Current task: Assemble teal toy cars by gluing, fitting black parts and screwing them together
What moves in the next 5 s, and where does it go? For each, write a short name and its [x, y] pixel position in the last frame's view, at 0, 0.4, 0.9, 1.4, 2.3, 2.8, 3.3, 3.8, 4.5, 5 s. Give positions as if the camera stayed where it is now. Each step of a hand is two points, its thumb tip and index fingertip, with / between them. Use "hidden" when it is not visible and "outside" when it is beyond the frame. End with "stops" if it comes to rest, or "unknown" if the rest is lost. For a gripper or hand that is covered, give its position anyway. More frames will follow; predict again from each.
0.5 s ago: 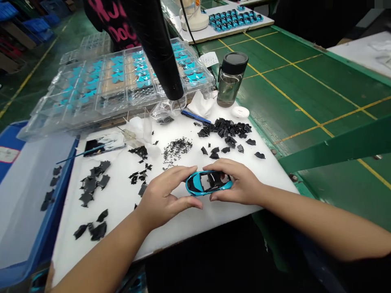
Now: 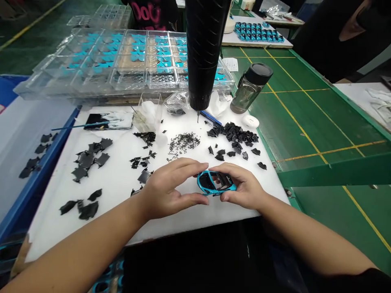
teal toy car body with black roof: [216, 182] [220, 185] [218, 182] [218, 184] [215, 185] [214, 183] [215, 188] [225, 184] [222, 178] [222, 177]
left hand: [208, 205]/[210, 166] [202, 201]/[214, 181] [200, 185]/[203, 171] [200, 176]/[202, 172] [202, 177]/[201, 176] [198, 179]/[201, 176] [202, 190]/[200, 184] [214, 202]/[206, 198] [214, 200]/[204, 196] [213, 199]/[206, 195]
right hand: [219, 201]/[210, 171] [216, 204]/[213, 173] [212, 196]/[217, 169] [212, 198]/[216, 170] [209, 201]/[214, 172] [213, 200]/[213, 167] [221, 207]/[211, 171] [242, 188]/[222, 152] [233, 177]/[218, 151] [233, 175]/[219, 150]

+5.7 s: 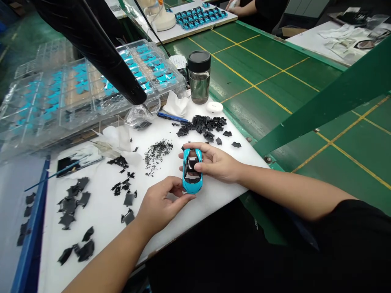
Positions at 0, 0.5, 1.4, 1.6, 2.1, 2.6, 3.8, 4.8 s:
teal toy car body with black roof: [192, 170] [193, 171] [190, 174] [190, 175] [190, 177] [188, 186] [186, 190] [186, 176]
left hand: [192, 194]/[184, 189] [192, 195]/[184, 189] [181, 189]/[179, 189] [181, 190]/[176, 180] [195, 213]/[181, 172] [195, 219]/[185, 162] [189, 225]/[179, 166] [181, 182]/[185, 184]
right hand: [195, 168]/[185, 148] [197, 171]/[186, 148] [192, 167]/[186, 151] [192, 167]/[185, 151] [192, 168]/[183, 153] [188, 180]/[181, 155] [198, 200]/[187, 197] [189, 175]/[190, 174]

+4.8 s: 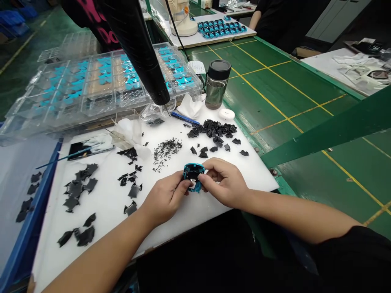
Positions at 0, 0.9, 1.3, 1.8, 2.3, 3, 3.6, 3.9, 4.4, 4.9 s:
teal toy car body with black roof: [194, 177] [195, 180] [189, 187] [195, 198] [203, 174] [205, 176] [206, 177] stops
left hand: [189, 182]/[191, 185] [196, 205]/[194, 166] [189, 219]/[190, 169] [193, 236]/[198, 178] [205, 200]/[189, 175] [204, 197]/[199, 170] [203, 194]/[200, 170] [203, 194]/[200, 169] [199, 195]/[199, 170] [193, 193]/[195, 169]
right hand: [198, 176]/[199, 175] [204, 181]/[199, 178] [199, 202]/[192, 189] [197, 173]/[190, 186] [201, 166]/[199, 161] [199, 175]/[201, 168] [198, 178]/[199, 169] [198, 176]/[199, 168] [198, 178]/[198, 169] [200, 200]/[196, 168]

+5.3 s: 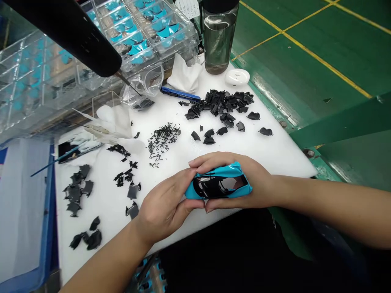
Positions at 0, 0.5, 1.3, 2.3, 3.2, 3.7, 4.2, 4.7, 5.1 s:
teal toy car body with black roof: [218, 183] [219, 184] [218, 183] [212, 181] [209, 185] [209, 185] [209, 179] [208, 175] [208, 175]
left hand: [200, 201]/[198, 169] [199, 202]/[200, 170] [201, 203]/[201, 169] [200, 206]/[196, 172] [196, 207]/[195, 176] [195, 206]/[197, 177] [194, 211]/[193, 175] [194, 201]/[193, 172] [195, 199]/[194, 169]
right hand: [211, 219]/[197, 175] [212, 223]/[197, 177] [212, 223]/[197, 175] [217, 220]/[197, 152] [214, 213]/[196, 175] [215, 215]/[199, 176] [219, 207]/[206, 158] [218, 186]/[196, 144] [216, 179]/[195, 139]

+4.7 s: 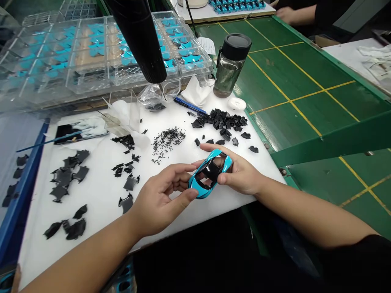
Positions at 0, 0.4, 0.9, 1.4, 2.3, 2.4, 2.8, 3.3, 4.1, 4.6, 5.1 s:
left hand: [196, 192]/[198, 169] [196, 192]/[198, 167] [199, 200]/[201, 169] [200, 197]/[199, 167] [203, 203]/[205, 181] [203, 203]/[204, 181] [204, 203]/[203, 180] [201, 199]/[202, 180] [198, 188]/[192, 175] [193, 189]/[197, 175] [193, 190]/[198, 176]
right hand: [218, 181]/[203, 147] [217, 176]/[200, 144] [217, 171]/[200, 145] [214, 171]/[199, 145] [215, 163]/[197, 154] [215, 163]/[198, 154] [216, 165]/[200, 153] [217, 165]/[198, 148] [212, 170]/[197, 148] [216, 165]/[198, 149] [215, 161]/[200, 153]

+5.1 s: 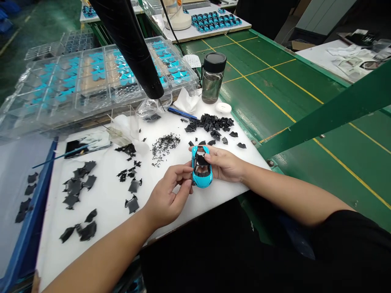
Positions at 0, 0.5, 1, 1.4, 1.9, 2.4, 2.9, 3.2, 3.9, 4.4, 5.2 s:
teal toy car body with black roof: [202, 166] [201, 165] [200, 166] [201, 167] [202, 165] [199, 165] [198, 166] [199, 165] [205, 164] [207, 171] [198, 175]
left hand: [188, 183]/[192, 171] [194, 190]/[195, 168] [195, 188]/[206, 178] [197, 188]/[194, 164] [198, 190]/[194, 164] [194, 180]/[190, 162] [183, 170]/[188, 162] [181, 170]/[187, 162] [186, 165]/[191, 155] [202, 182]/[209, 143] [191, 191]/[195, 167]
right hand: [204, 156]/[193, 152] [204, 155]/[194, 153] [203, 156]/[190, 154] [204, 157]/[191, 151] [206, 157]/[192, 147] [202, 163]/[192, 145] [201, 161]/[192, 147] [201, 159]/[191, 146] [204, 151]/[194, 150] [204, 141]/[193, 163] [209, 140]/[188, 169]

